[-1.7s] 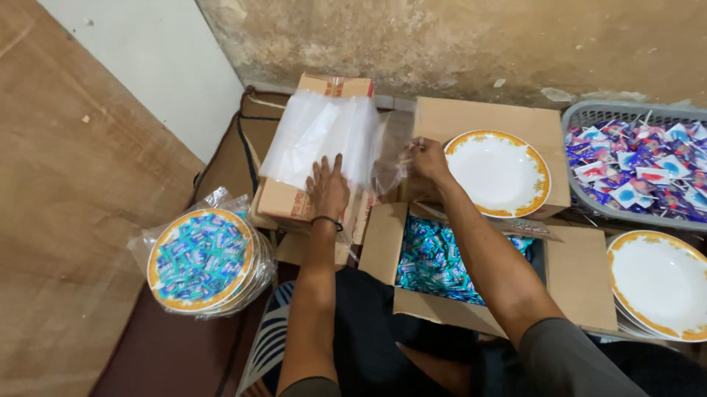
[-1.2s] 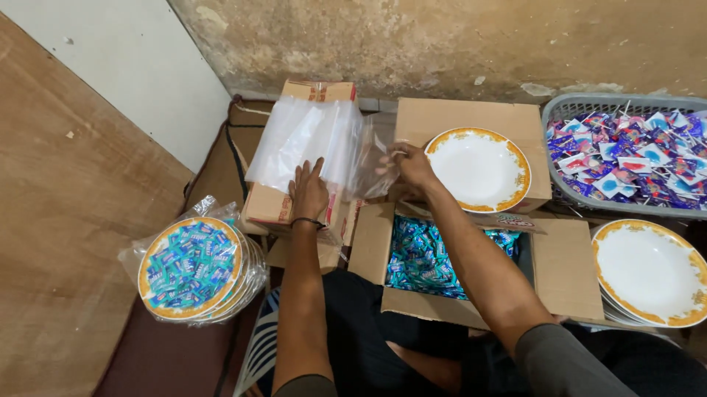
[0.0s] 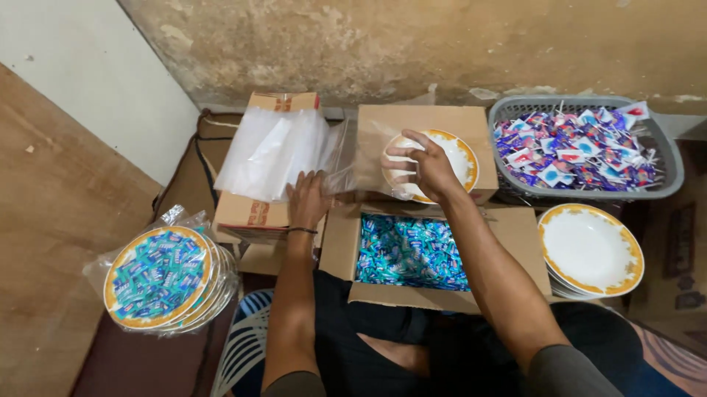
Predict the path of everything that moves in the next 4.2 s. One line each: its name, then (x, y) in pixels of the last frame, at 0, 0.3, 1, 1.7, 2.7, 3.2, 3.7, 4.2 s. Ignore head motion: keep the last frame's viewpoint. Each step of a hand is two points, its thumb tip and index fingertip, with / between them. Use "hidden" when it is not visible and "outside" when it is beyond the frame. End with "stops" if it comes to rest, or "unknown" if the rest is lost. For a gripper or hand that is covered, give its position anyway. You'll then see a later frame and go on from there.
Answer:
clear plastic bag: (370, 158) (402, 174) (435, 126) (442, 168) (445, 164) (448, 151) (439, 152) (439, 95)
left hand: (328, 201)/(323, 171) (326, 179)/(327, 165) (410, 163)/(414, 159) (392, 185)/(392, 180) (402, 171)/(408, 164) (415, 166)/(408, 161) (394, 144)/(394, 148) (396, 128)/(390, 129)
right hand: (407, 152)/(404, 133) (449, 178)/(448, 153) (455, 194)/(470, 175) (469, 195)/(468, 199) (464, 174)/(467, 179) (441, 171)/(472, 150) (487, 160)/(484, 160) (473, 129)/(477, 109)

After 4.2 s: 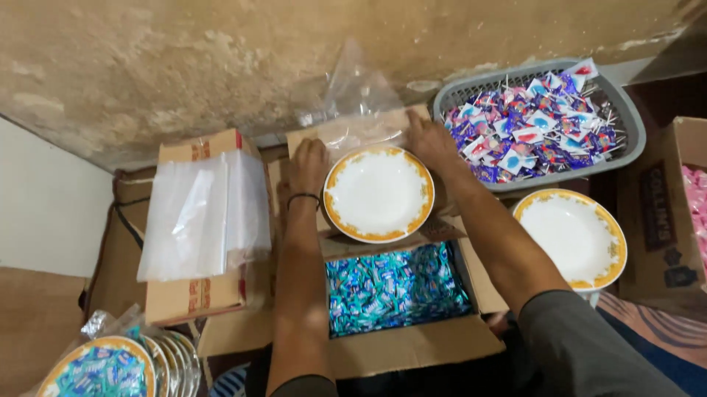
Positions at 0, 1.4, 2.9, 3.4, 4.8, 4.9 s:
clear plastic bag: (359, 110) (349, 146) stops
white plate with gold rim: (379, 193) (375, 202) (378, 207) (375, 204) stops
left hand: (327, 150)/(320, 152) (326, 180)/(325, 179) (339, 194)/(337, 187) (339, 203)/(338, 197) (324, 191)/(321, 183) (323, 192)/(320, 185)
right hand: (409, 133)/(407, 110) (413, 165)/(413, 162) (415, 180)/(416, 173) (413, 184)/(415, 172) stops

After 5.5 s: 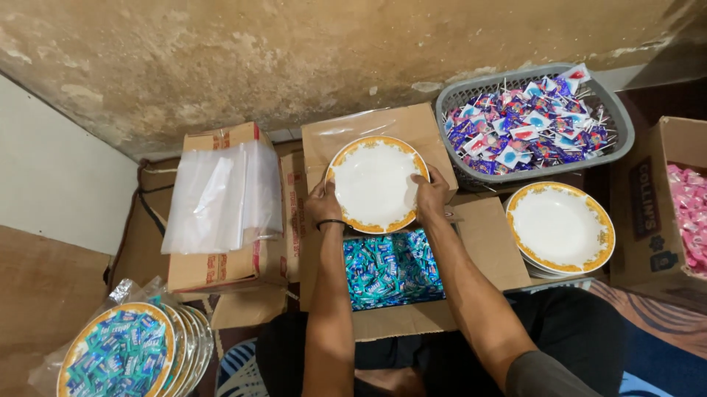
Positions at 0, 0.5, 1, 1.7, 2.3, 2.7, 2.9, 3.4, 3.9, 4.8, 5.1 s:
left hand: (334, 180)/(327, 178) (327, 185)/(315, 170) (331, 179)/(315, 163) (331, 177)/(316, 168) (331, 180)/(314, 170) (331, 184)/(317, 167) (330, 186)/(320, 164) (331, 186)/(325, 162) (333, 178)/(302, 161) (329, 187)/(302, 167) (330, 185)/(309, 164)
right hand: (408, 176)/(417, 162) (407, 180)/(411, 161) (407, 176)/(413, 156) (409, 175)/(413, 166) (412, 176)/(415, 158) (412, 175)/(427, 148) (409, 177)/(409, 151) (406, 166)/(402, 158) (403, 165)/(416, 154) (410, 174)/(413, 161) (409, 174)/(414, 166)

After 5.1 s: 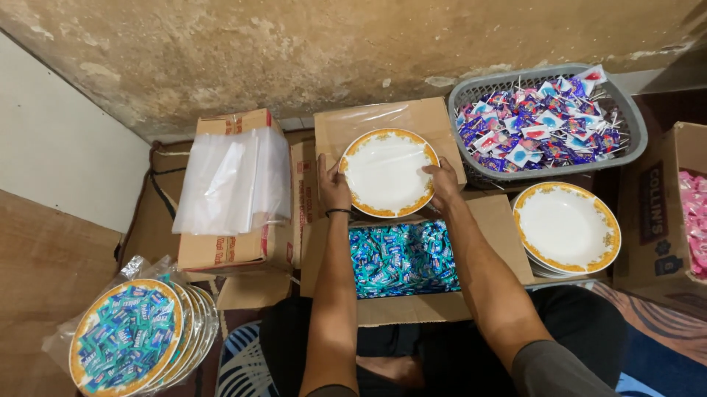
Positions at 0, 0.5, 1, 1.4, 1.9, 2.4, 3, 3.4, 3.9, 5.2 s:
left hand: (341, 175)/(321, 153) (339, 177)/(330, 154) (339, 177)/(322, 152) (340, 180)/(323, 153) (348, 182)/(325, 156) (335, 171)/(321, 157) (344, 172)/(319, 153) (335, 170)/(311, 153) (335, 179)/(304, 157) (345, 171)/(337, 154)

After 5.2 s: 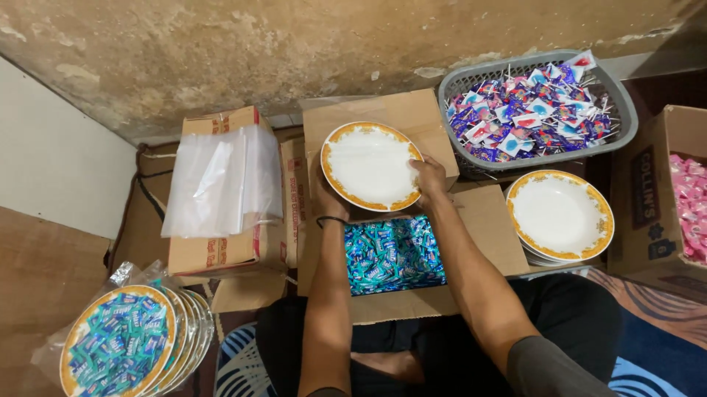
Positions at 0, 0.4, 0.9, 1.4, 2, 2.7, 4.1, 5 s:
clear plastic bag: (349, 112) (349, 112) (349, 112) (363, 107) (363, 116) stops
left hand: (335, 170)/(327, 153) (338, 168)/(348, 150) (338, 167)/(346, 151) (335, 170)/(342, 157) (315, 165)/(313, 152) (335, 171)/(318, 156) (336, 173)/(316, 153) (330, 169)/(313, 157)
right hand: (407, 159)/(411, 153) (411, 163)/(415, 160) (405, 162)/(400, 159) (409, 164)/(400, 163) (418, 155)/(419, 148) (421, 159)/(425, 149) (412, 142)/(409, 150) (413, 148)/(427, 149)

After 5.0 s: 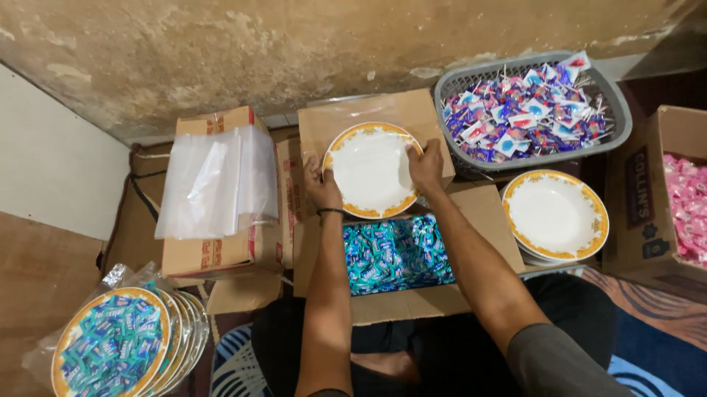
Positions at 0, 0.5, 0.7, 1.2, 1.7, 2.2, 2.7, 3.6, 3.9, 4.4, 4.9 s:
teal wrapped candies: hidden hidden hidden hidden hidden (418, 225) (419, 226) (384, 172) (388, 167) stops
teal wrapped candies: hidden hidden hidden hidden hidden hidden (351, 247) (352, 246) (334, 236) (381, 178) (381, 178)
left hand: (327, 168)/(310, 156) (331, 193)/(311, 179) (353, 243)/(358, 241) (388, 264)/(372, 243) (368, 257)/(372, 249) (353, 251)/(359, 240) (362, 247)/(361, 241) (350, 235)/(352, 229) (329, 228)/(328, 218) (361, 176)/(368, 165) (362, 242)/(367, 228)
right hand: (409, 146)/(423, 147) (432, 161)/(437, 155) (422, 218)/(431, 234) (408, 253)/(405, 237) (413, 246)/(410, 244) (417, 235)/(409, 230) (415, 231)/(411, 228) (405, 173)/(385, 171) (429, 196)/(420, 191) (420, 238)/(411, 229) (416, 250)/(416, 232)

